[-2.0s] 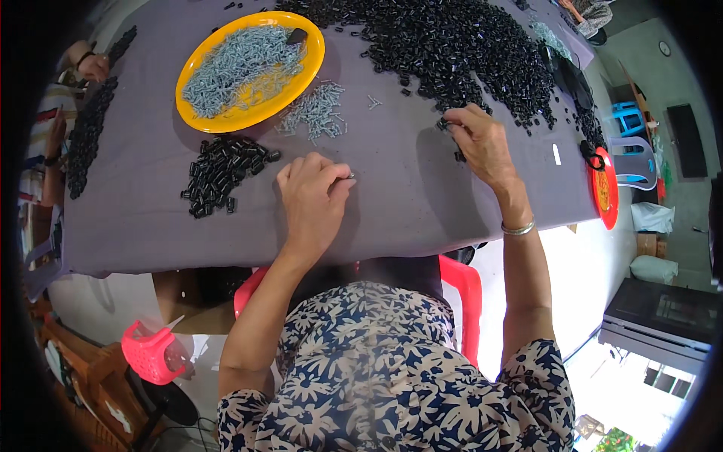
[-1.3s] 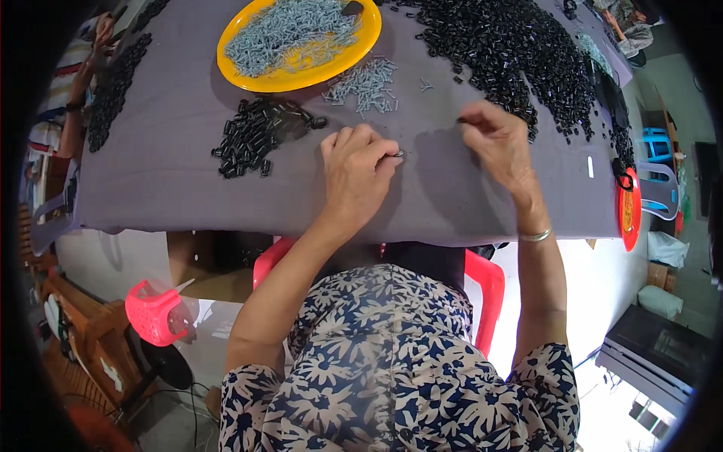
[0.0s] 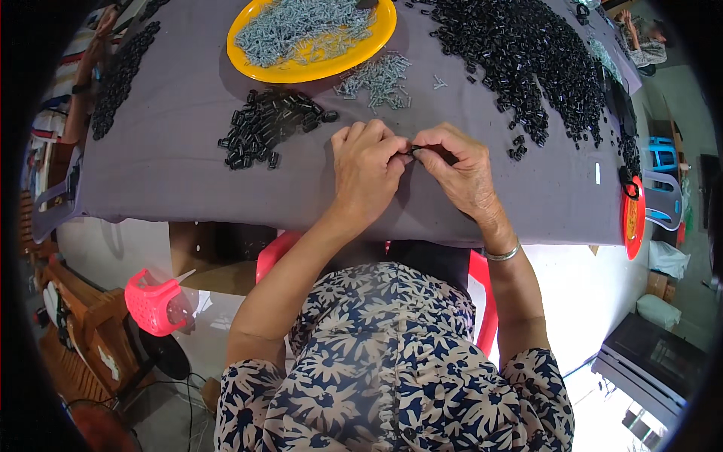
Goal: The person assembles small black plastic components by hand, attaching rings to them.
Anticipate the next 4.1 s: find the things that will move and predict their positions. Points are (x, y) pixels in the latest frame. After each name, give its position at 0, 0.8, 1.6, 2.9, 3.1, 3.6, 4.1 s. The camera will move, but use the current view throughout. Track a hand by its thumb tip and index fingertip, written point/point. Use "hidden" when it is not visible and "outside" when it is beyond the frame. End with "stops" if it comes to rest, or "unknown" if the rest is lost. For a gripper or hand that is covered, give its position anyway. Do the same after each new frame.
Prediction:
left hand: (401, 157)/(405, 147) (398, 158)/(404, 147) (409, 163)/(411, 138) (386, 164)/(386, 135) (394, 163)/(391, 131) (312, 153)/(315, 139) (295, 148)/(292, 127)
right hand: (421, 151)/(417, 143) (419, 150)/(414, 142) (414, 155)/(413, 150) (387, 168)/(394, 172) (387, 166)/(396, 171) (451, 193)/(456, 188) (513, 161)/(517, 153)

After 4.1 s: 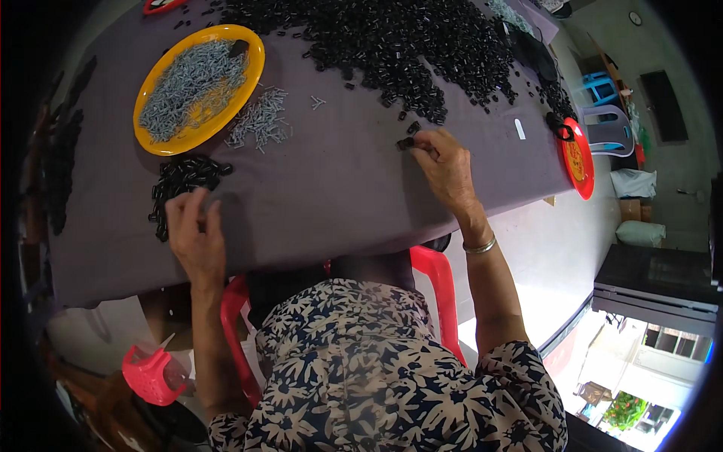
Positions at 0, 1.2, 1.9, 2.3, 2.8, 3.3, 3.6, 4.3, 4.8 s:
small black plastic shell: (416, 144) (336, 186) (311, 192) (297, 195) (297, 198) (292, 190) (295, 193) stops
left hand: (209, 205)/(200, 189) (294, 204)/(291, 188) (296, 206)/(292, 186) (293, 202)/(295, 190) (295, 204)/(297, 191) (293, 199)/(289, 188) stops
right hand: (416, 149)/(418, 139) (343, 186)/(339, 180) (298, 196)/(294, 193) (336, 101)/(333, 97) (333, 92)/(331, 89) (318, 136)/(320, 136) (309, 186)/(303, 185) (303, 189)/(295, 186) (299, 191)/(291, 188)

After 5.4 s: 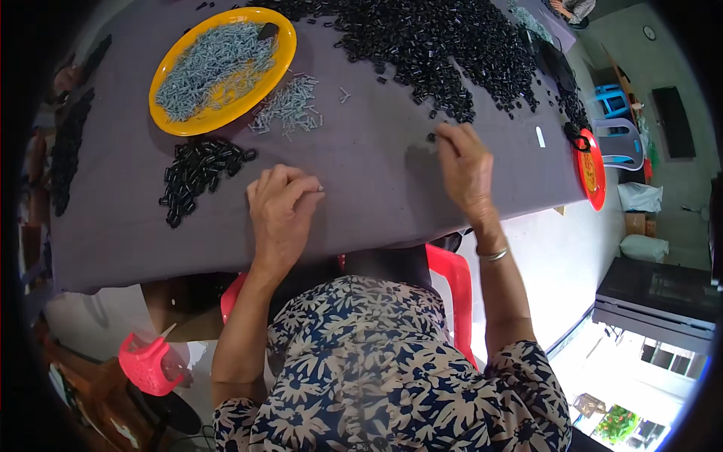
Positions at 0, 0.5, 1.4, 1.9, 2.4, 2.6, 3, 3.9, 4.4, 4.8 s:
small black plastic shell: (320, 191) (343, 195) (344, 195) (345, 194) (345, 195) (345, 196) (345, 197) hidden hidden hidden
small grey pin: (321, 188) (344, 194) hidden hidden hidden hidden hidden hidden hidden hidden
small black plastic shell: hidden (434, 138) (360, 184) (353, 189) (350, 191) (349, 191) (347, 193) hidden hidden hidden
left hand: (317, 195)/(315, 187) (339, 200)/(339, 192) unknown
right hand: (442, 138)/(438, 129) (442, 138)/(439, 132) (369, 186)/(362, 181) (362, 189)/(352, 185) (358, 198)/(345, 192) (358, 196)/(346, 193) (358, 190)/(347, 186) (338, 196)/(345, 190) (335, 213)/(337, 210) (333, 221)/(340, 219)

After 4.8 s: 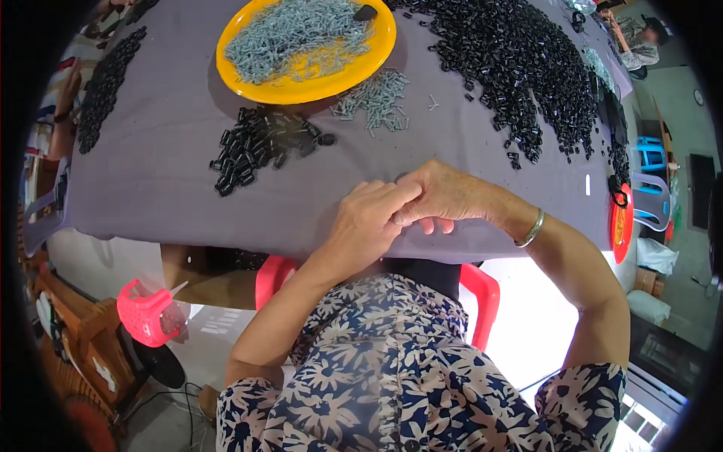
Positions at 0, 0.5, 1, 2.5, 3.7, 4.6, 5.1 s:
small black plastic shell: hidden hidden (501, 150) (455, 141) (381, 183) (382, 173) (386, 181)
small grey pin: hidden hidden hidden hidden (423, 102) (390, 172) hidden
left hand: (407, 215)/(415, 193) (352, 185)/(357, 167) (312, 164)/(308, 139) (348, 172)/(349, 157) (377, 186)/(389, 179) (375, 180)/(380, 164) (384, 187)/(391, 171)
right hand: (396, 222)/(401, 220) (431, 198)/(430, 197) (500, 156)/(503, 146) (458, 146)/(457, 142) (422, 95)/(429, 94) (394, 170)/(393, 170) (402, 171)/(395, 172)

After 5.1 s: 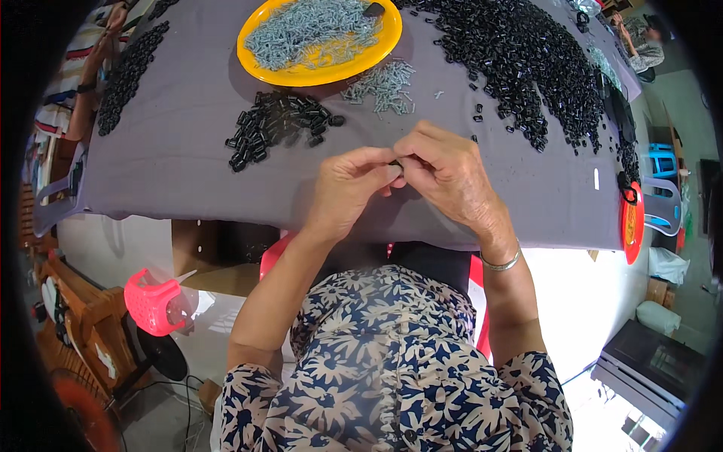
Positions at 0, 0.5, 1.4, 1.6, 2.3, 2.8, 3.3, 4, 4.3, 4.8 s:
small black plastic shell: (395, 164) (402, 171) (411, 183) (409, 183) (412, 178) (415, 179) (414, 180) hidden hidden hidden
small black plastic shell: hidden hidden (503, 116) (500, 116) (482, 132) (425, 176) (419, 178) stops
left hand: (393, 169)/(400, 155) (383, 164)/(391, 152) (402, 186)/(404, 176) (403, 186)/(403, 176) (404, 183)/(406, 176) (403, 183)/(408, 173) (405, 185)/(408, 178) stops
right hand: (411, 152)/(403, 151) (397, 153)/(394, 154) (507, 113)/(505, 108) (504, 116)/(503, 110) (483, 139)/(484, 126) (431, 180)/(427, 168) (432, 178)/(425, 169) (428, 179)/(419, 171) stops

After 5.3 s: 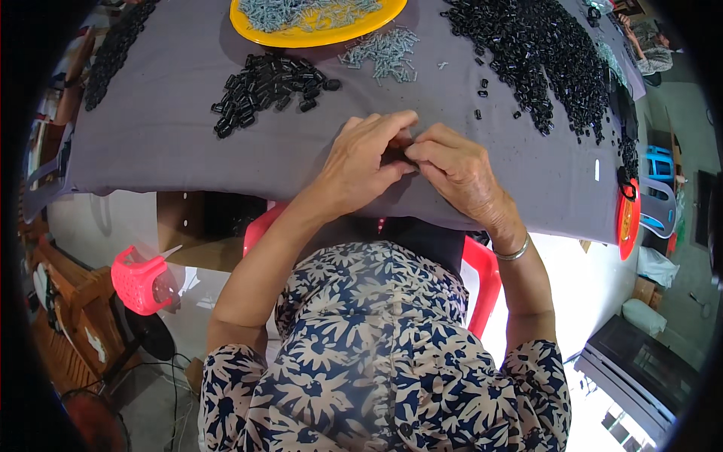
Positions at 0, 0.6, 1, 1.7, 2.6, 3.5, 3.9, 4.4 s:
small black plastic shell: (516, 114) (516, 114) (516, 114) (516, 114) (437, 151) (404, 150) (386, 124) (383, 114)
small grey pin: hidden hidden hidden hidden (441, 66) (437, 64) (418, 90) (391, 112)
left hand: (405, 164)/(412, 135) (404, 162)/(414, 131) (394, 167)/(405, 138) (320, 115)/(323, 93) (402, 158)/(405, 128) (398, 157)/(405, 144) (390, 134)/(390, 123) (383, 120)/(383, 108)
right hand: (422, 164)/(411, 156) (410, 147)/(421, 152) (393, 165)/(407, 175) (518, 138)/(517, 132) (450, 149)/(440, 145) (439, 67)/(446, 73) (424, 94)/(422, 96) (400, 119)/(400, 120)

